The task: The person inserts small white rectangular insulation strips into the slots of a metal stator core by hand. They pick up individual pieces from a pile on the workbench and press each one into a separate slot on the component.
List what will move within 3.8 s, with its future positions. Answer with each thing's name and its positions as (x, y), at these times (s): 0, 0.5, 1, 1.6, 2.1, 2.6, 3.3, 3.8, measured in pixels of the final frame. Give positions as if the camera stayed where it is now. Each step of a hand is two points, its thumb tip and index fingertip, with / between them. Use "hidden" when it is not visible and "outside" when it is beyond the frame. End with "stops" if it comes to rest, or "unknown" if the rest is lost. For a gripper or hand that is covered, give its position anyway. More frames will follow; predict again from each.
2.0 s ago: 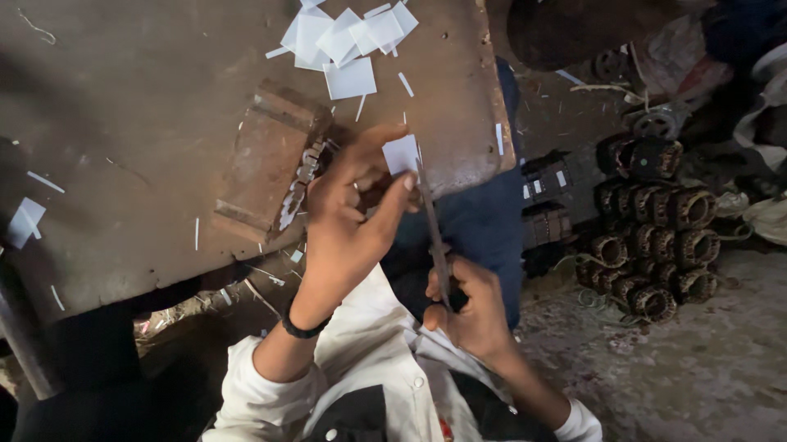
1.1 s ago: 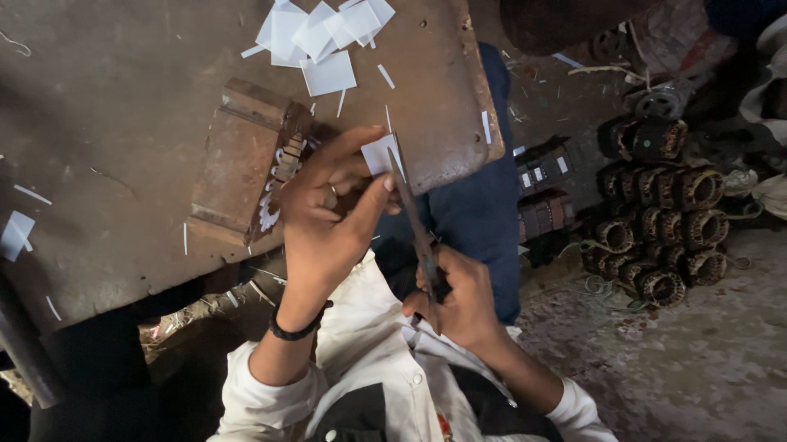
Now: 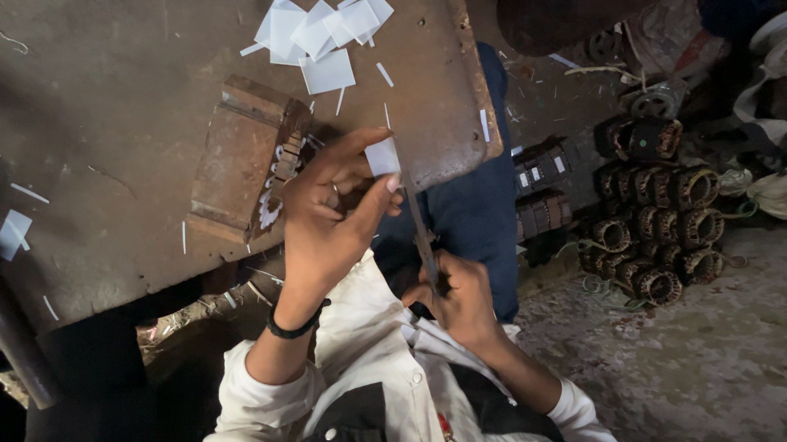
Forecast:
large metal scissors: (422, 239) (453, 135) (420, 60) stops
white insulation paper piece: (382, 157) (373, 190) (374, 185) (385, 194) (392, 201) (396, 226) (380, 206) (319, 181)
left hand: (394, 181)/(382, 135) (368, 186)/(354, 177) (357, 190)/(354, 183) (364, 203)/(364, 195) (367, 214)/(365, 207) (382, 239)/(380, 233) (214, 248)/(206, 238) (207, 209)/(217, 188)
right hand: (404, 291)/(429, 283) (443, 220)/(466, 196) (398, 174)/(411, 156) (410, 186)/(418, 172) (405, 193)/(413, 185) (422, 215)/(417, 213) (398, 201)/(396, 188) (336, 185)/(339, 172)

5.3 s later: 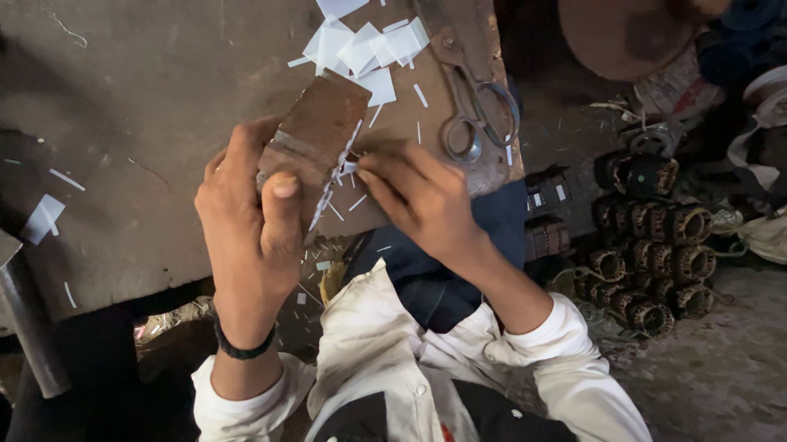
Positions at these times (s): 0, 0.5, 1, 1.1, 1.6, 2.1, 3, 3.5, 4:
rusty metal stator core: (315, 145) (317, 145) (317, 144) (316, 143) (316, 146) (295, 187) (291, 198) stops
white insulation paper piece: (378, 86) (378, 86) (378, 86) (378, 86) (378, 86) (374, 120) (412, 269) (405, 244) (408, 262)
left hand: (290, 167)/(283, 133) (294, 167)/(286, 132) (294, 175)/(284, 128) (290, 174)/(281, 126) (292, 171)/(283, 122) (246, 263)/(259, 164) (402, 304)/(373, 273) (393, 253)/(392, 238) (402, 263)/(410, 251)
right hand: (348, 160)/(350, 142) (360, 164)/(363, 148) (354, 177)/(367, 155) (350, 177)/(359, 151) (344, 142)/(374, 120) (371, 186)/(372, 119) (424, 239)/(427, 241) (439, 235)/(429, 231) (422, 260)/(420, 247)

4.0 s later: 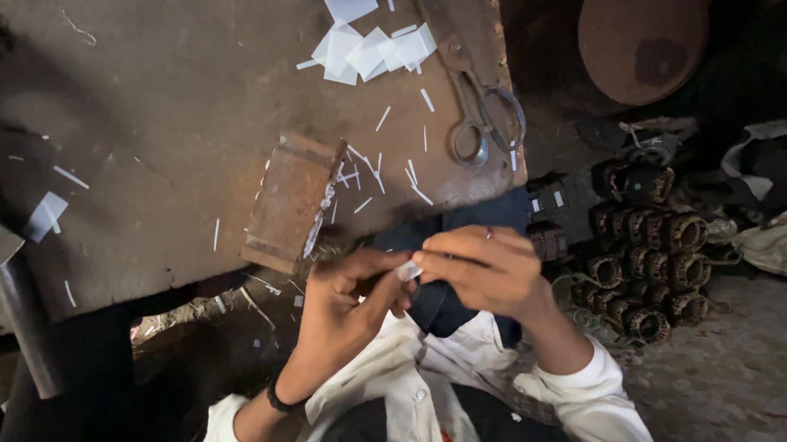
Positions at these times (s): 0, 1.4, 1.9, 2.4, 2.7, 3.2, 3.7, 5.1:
rusty metal stator core: (293, 203) (290, 209) (289, 210) (281, 219) (293, 213) (307, 180) (294, 199) (294, 199)
white insulation paper piece: (408, 270) (338, 228) (320, 226) hidden hidden hidden hidden hidden
white insulation paper piece: hidden hidden hidden (362, 53) (367, 64) (375, 203) (404, 257) (379, 194)
left hand: (403, 271)/(411, 259) (297, 232)/(290, 184) (262, 258)/(277, 193) (253, 266)/(277, 202) (283, 254)/(288, 199) (324, 200)/(307, 158) (396, 275)/(384, 255) (370, 284)/(370, 274)
right hand: (422, 268)/(422, 255) (347, 236)/(354, 210) (326, 223)/(353, 192) (372, 128)/(371, 98) (351, 151)/(326, 110) (379, 241)/(384, 228) (425, 232)/(428, 232) (394, 197)/(398, 182)

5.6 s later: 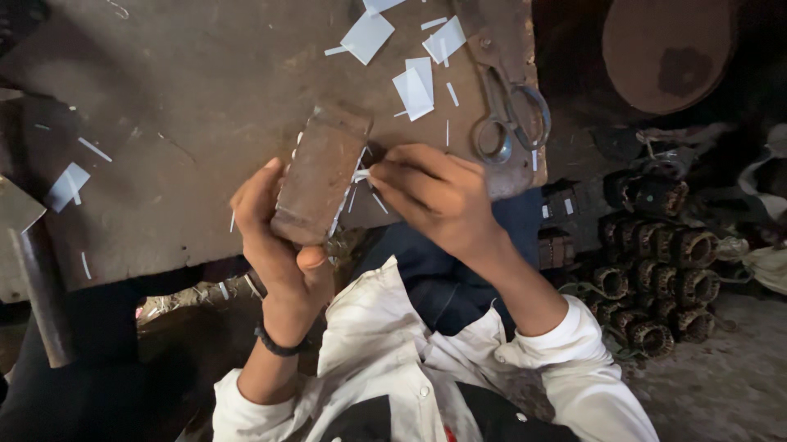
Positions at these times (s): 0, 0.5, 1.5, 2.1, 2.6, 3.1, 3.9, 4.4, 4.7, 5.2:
rusty metal stator core: (320, 174) (317, 157) (308, 177) (312, 177) (312, 177) (312, 177) (321, 156) (340, 133) (341, 131) (345, 137)
white insulation paper piece: (412, 95) (412, 95) (412, 95) (413, 201) (427, 237) (401, 260) (376, 183) (374, 158) (383, 165) (377, 168)
left hand: (315, 257)/(267, 169) (316, 242)/(264, 151) (291, 266)/(244, 186) (400, 251)/(385, 228) (410, 253)/(406, 239) (392, 263)/(395, 257) (294, 175)/(296, 193) (323, 114)/(305, 170) (319, 112)/(325, 153) (324, 116)/(314, 166)
right hand: (377, 184)/(380, 168) (371, 195)/(385, 160) (424, 129)/(441, 92) (418, 225)/(430, 214) (455, 223)/(450, 223) (423, 261)/(408, 245) (386, 184)/(393, 172) (375, 150)/(377, 135) (375, 178)/(385, 148) (386, 169)/(406, 149)

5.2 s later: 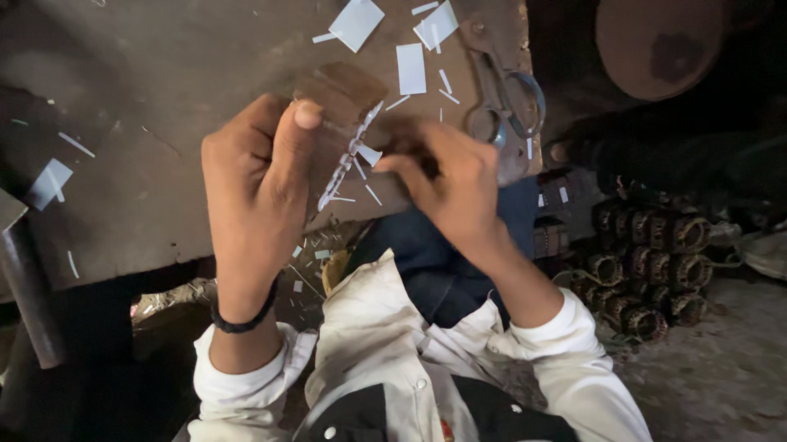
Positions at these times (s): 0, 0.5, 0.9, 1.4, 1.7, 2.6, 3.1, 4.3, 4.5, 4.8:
rusty metal stator core: (334, 123) (327, 111) (355, 102) (335, 122) stops
white insulation paper piece: (411, 69) (401, 62) (404, 197) (430, 234) (419, 242) (381, 152) (370, 141) (382, 150) (378, 144) hidden
left hand: (309, 100)/(302, 153) (295, 72)/(289, 135) (346, 47)/(285, 45) (408, 258)/(403, 242) (402, 250)/(403, 242) (305, 159)/(278, 102) (292, 146)/(292, 109) (276, 145)/(289, 109) (285, 143)/(292, 108) (280, 157)/(283, 116)
right hand: (378, 155)/(398, 134) (392, 142)/(408, 73) (421, 211)/(418, 206) (448, 222)/(449, 218) (448, 238)/(442, 235) (394, 158)/(399, 148) (383, 150)/(389, 132) (380, 178)/(389, 142) (378, 143)/(412, 117) (416, 111)/(417, 75)

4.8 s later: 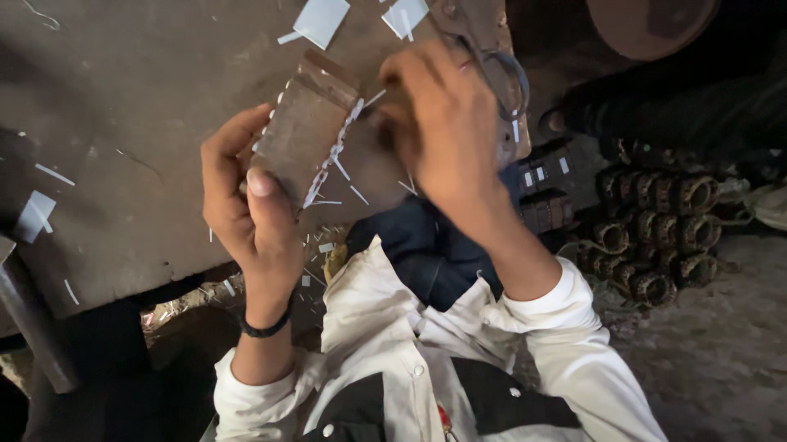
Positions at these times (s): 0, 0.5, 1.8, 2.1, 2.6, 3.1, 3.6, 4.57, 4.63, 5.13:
rusty metal stator core: (305, 130) (304, 147) (308, 129) (308, 129) (308, 129) (308, 129) (313, 121) (296, 143) stops
white insulation paper piece: (321, 20) (397, 134) (395, 220) (402, 223) (409, 240) (409, 207) (339, 172) (339, 180) (339, 180) hidden
left hand: (254, 172)/(258, 129) (249, 190)/(252, 144) (387, 232)/(380, 214) (395, 235)/(388, 216) (392, 248)/(394, 242) (357, 229)/(349, 209) (325, 119)/(330, 105) (320, 140)/(309, 130) (317, 140)/(309, 130) (301, 146)/(298, 134)
right hand: (394, 112)/(390, 77) (390, 187)/(389, 152) (424, 215)/(420, 190) (426, 211)/(432, 200) (433, 223)/(423, 220) (425, 203)/(423, 188) (352, 176)/(356, 161) (347, 191)/(353, 164) (349, 188)/(360, 160) (325, 166)/(363, 141)

